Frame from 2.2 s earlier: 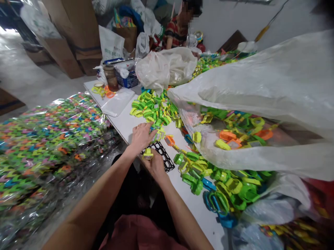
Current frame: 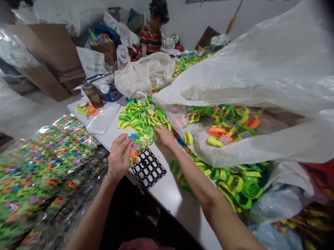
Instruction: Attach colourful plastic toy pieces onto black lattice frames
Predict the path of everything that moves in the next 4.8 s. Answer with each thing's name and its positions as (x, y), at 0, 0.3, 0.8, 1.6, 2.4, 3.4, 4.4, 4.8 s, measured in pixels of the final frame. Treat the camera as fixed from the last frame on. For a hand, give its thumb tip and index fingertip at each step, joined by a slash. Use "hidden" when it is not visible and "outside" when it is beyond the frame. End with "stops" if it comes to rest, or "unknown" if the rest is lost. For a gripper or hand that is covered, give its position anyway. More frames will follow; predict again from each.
black lattice frame: (148, 167) (144, 170) (141, 170) (147, 169) (144, 172) (147, 169) (142, 172) (153, 169)
green toy watch: (156, 129) (155, 157) (140, 148) hidden hidden hidden hidden hidden
yellow toy watch: hidden hidden hidden hidden hidden (154, 148) (147, 151) hidden
left hand: (132, 148)/(135, 140) (138, 147)/(142, 142) (143, 151)/(142, 143) (144, 151)/(143, 146) (144, 153)/(144, 147) (144, 152)/(144, 144) (151, 151)/(155, 144) (162, 142)/(158, 142)
right hand: (158, 133)/(155, 133) (147, 159)/(149, 156) (140, 158)/(137, 158) (162, 154)/(160, 153) (146, 158)/(144, 155) (163, 151)/(160, 151) (149, 158)/(147, 155) (161, 152)/(159, 149)

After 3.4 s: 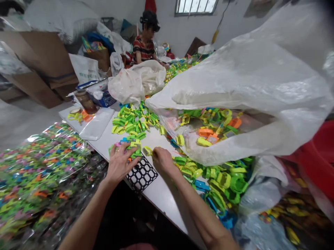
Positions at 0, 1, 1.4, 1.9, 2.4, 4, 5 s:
yellow toy watch: (147, 151) (141, 154) hidden hidden hidden hidden hidden
orange toy watch: (205, 132) (205, 132) (205, 132) (194, 130) (157, 144) (163, 180) (151, 185)
left hand: (138, 155)/(137, 147) (144, 153)/(148, 147) (155, 144)/(151, 145) (151, 141)/(151, 140) (144, 140)/(146, 138) (165, 176)/(163, 178) (158, 189)/(156, 191)
right hand: (156, 153)/(153, 154) (143, 161)/(140, 159) (154, 155)/(152, 151) (195, 129)/(192, 129) (168, 131)/(166, 130) (174, 182)/(166, 180) (164, 188)/(159, 189)

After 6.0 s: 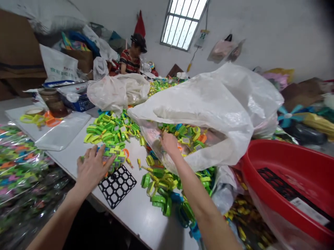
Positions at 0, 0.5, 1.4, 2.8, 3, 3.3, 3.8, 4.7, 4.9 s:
black lattice frame: (117, 185) (117, 185) (122, 178) (107, 190) (115, 185) (116, 180) (115, 185) (113, 192) (111, 196)
yellow toy watch: (163, 135) (153, 140) (107, 183) hidden hidden hidden hidden hidden hidden
green toy watch: hidden hidden hidden hidden (114, 178) (108, 170) hidden hidden hidden
yellow toy watch: hidden hidden hidden hidden hidden hidden (151, 188) (126, 177) (115, 177)
right hand: (160, 140)/(161, 138) (153, 154)/(152, 148) (102, 191)/(101, 189) unknown

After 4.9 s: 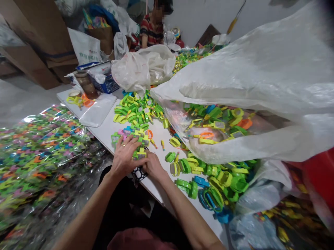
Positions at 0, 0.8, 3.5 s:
orange toy watch: (150, 134) (158, 146) hidden
left hand: (146, 153)/(142, 143) (145, 147)/(145, 140) (148, 157)/(148, 150)
right hand: (140, 158)/(136, 154) (151, 151)/(150, 153) (145, 157)/(141, 151)

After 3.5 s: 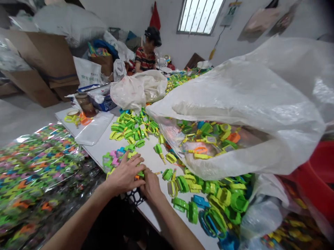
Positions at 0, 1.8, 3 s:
black lattice frame: (135, 192) (136, 166) (134, 172)
orange toy watch: (200, 149) (200, 149) (144, 181)
left hand: (143, 176)/(143, 168) (141, 151)/(139, 151) (129, 162)/(132, 156)
right hand: (140, 175)/(136, 169) (121, 183)/(120, 180) (152, 191)/(151, 194)

